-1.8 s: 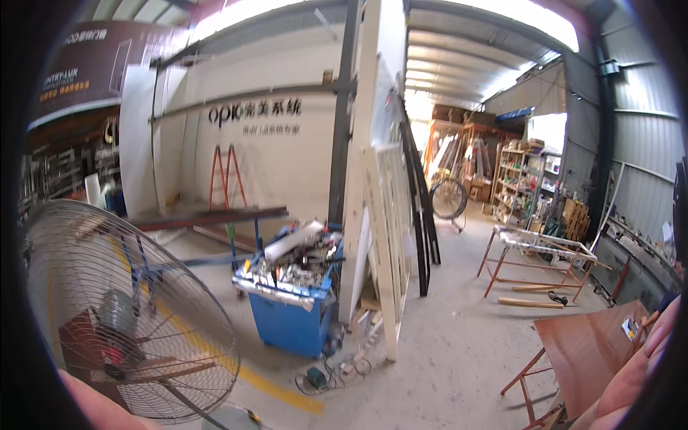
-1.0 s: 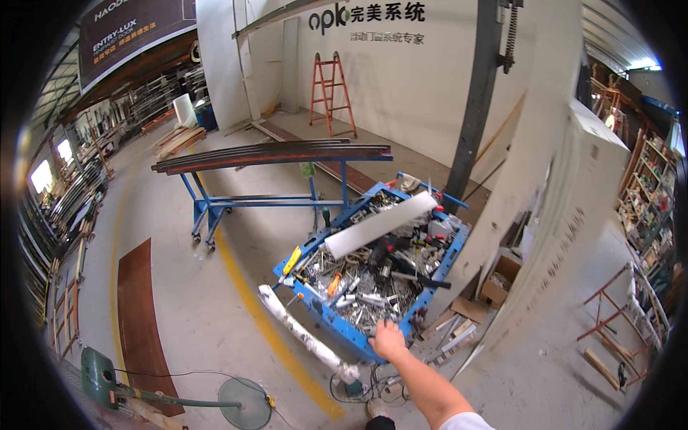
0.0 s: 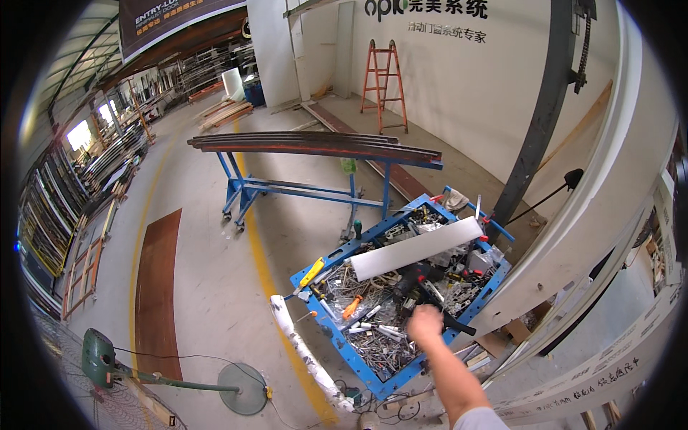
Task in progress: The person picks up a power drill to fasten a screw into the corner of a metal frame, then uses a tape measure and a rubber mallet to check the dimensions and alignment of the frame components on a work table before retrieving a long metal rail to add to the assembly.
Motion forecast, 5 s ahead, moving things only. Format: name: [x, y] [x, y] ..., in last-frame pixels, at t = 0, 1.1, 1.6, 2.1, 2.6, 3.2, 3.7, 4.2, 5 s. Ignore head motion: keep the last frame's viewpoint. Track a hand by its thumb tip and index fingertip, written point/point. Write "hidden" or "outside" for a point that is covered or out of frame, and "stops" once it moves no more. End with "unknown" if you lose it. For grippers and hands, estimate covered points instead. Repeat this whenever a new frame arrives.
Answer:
right hand: [410, 322]/[416, 317] outside outside unknown

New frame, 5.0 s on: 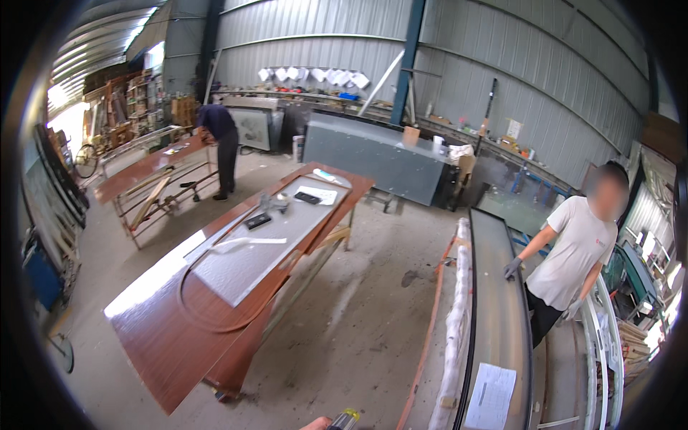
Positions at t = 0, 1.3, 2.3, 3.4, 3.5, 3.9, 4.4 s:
rubber mallet with black and yellow head: [342, 424] [429, 169] [480, 195] [490, 205] [492, 201] [493, 190] [493, 192]
left hand: outside [416, 194]/[417, 195] [464, 203]/[464, 205] [474, 220]/[475, 225] [475, 218]/[476, 223] [466, 202]/[466, 206] [504, 213]/[498, 214]
right hand: outside [400, 204]/[400, 204] [469, 206]/[462, 207] [460, 189]/[466, 194] [463, 190]/[468, 193] [473, 193]/[470, 196] [452, 197]/[450, 200]

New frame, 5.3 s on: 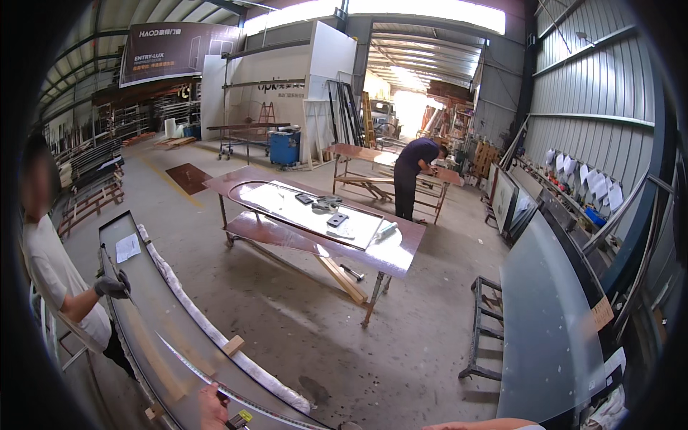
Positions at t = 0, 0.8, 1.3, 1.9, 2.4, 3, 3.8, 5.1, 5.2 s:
rubber mallet with black and yellow head: [235, 424] outside stops
blue and silver tape measure: hidden hidden hidden hidden [358, 424] [360, 426] [354, 419] outside outside
left hand: [215, 385]/[219, 387] outside outside outside outside outside outside outside outside
right hand: outside outside [354, 429]/outside [366, 428]/outside [347, 418]/[350, 421] [345, 418]/[347, 420] [336, 407]/[341, 411] outside outside

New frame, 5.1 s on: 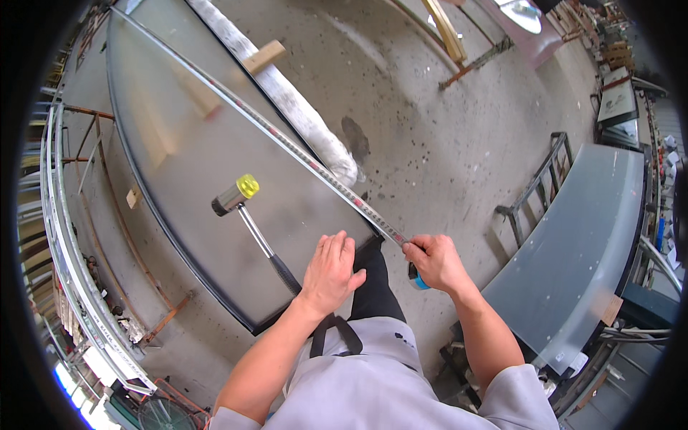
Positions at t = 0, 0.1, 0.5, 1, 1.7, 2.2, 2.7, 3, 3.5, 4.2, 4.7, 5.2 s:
blue and silver tape measure: [418, 276] [413, 276] [410, 272] [409, 273] [405, 272] [405, 274] [405, 274] [405, 273] [404, 275] [406, 288] [329, 307] [263, 317]
left hand: [359, 273]/[350, 242] [356, 270]/[350, 237] [353, 267]/[353, 233] [353, 268]/[352, 233] [351, 267]/[351, 234] [352, 267]/[352, 234] [352, 267]/[352, 234] [352, 267]/[352, 233] [352, 269]/[352, 235] [358, 264]/[343, 243] [298, 291]/[310, 283] [258, 316]/[268, 314]
right hand: [408, 247]/[411, 253] [404, 248]/[408, 253] [403, 245]/[407, 251] [402, 245]/[408, 253] [402, 246]/[405, 251] [402, 248]/[405, 251] [402, 248]/[407, 252] [402, 248]/[407, 252] [402, 250]/[405, 253] [393, 262]/[392, 269] [304, 304]/[307, 309] [286, 337]/[286, 323]

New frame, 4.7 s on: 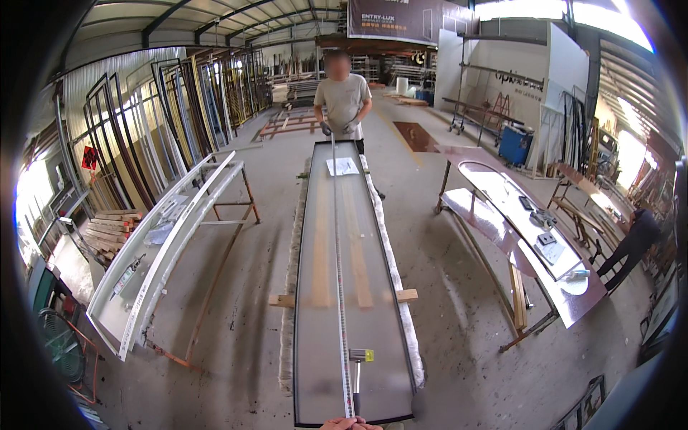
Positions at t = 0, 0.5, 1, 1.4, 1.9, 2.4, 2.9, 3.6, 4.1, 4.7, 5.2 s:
rubber mallet with black and yellow head: [358, 387] [358, 387] [358, 387] [358, 387] [358, 387] [358, 387] [358, 387] [361, 390] [362, 386] outside outside
blue and silver tape measure: outside [307, 422] [293, 428] [295, 429] outside outside outside outside outside outside outside
left hand: [350, 421]/[359, 423] [306, 420]/[312, 424] [295, 410]/[301, 415] [294, 413]/[300, 417] outside outside outside outside outside outside outside
right hand: [354, 426]/outside outside/[333, 429] [368, 415]/[380, 408] [377, 408]/[384, 401] [383, 408]/[387, 400] [380, 406]/[384, 401] [379, 406]/[384, 400] [362, 398]/[377, 395] [366, 383]/[365, 387] outside outside

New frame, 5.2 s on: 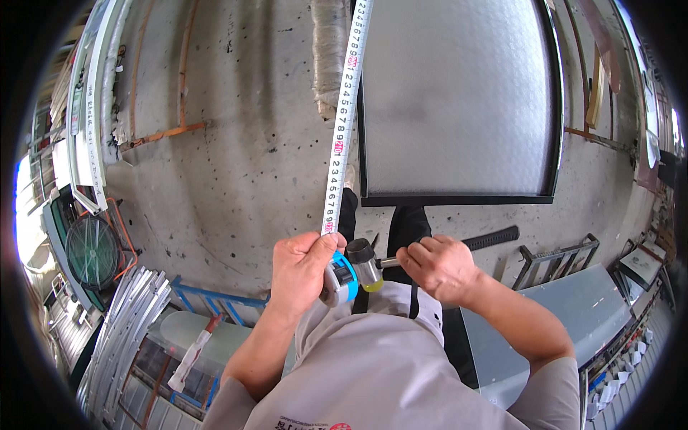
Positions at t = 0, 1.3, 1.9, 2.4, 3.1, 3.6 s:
rubber mallet with black and yellow head: [428, 255] [442, 268] [445, 273] [446, 270] [455, 159] [449, 155]
blue and silver tape measure: [339, 281] [359, 259] [358, 259] [359, 256] hidden hidden
left hand: [336, 235]/[341, 247] [354, 219]/[358, 229] [349, 218]/[356, 231] [350, 216]/[355, 227] [359, 213]/[371, 214] [422, 226]/[426, 224]
right hand: [418, 267]/[409, 255] [430, 274]/[433, 263] [432, 278]/[436, 268] [435, 275]/[439, 267] [430, 157]/[435, 150] [446, 135]/[449, 127]

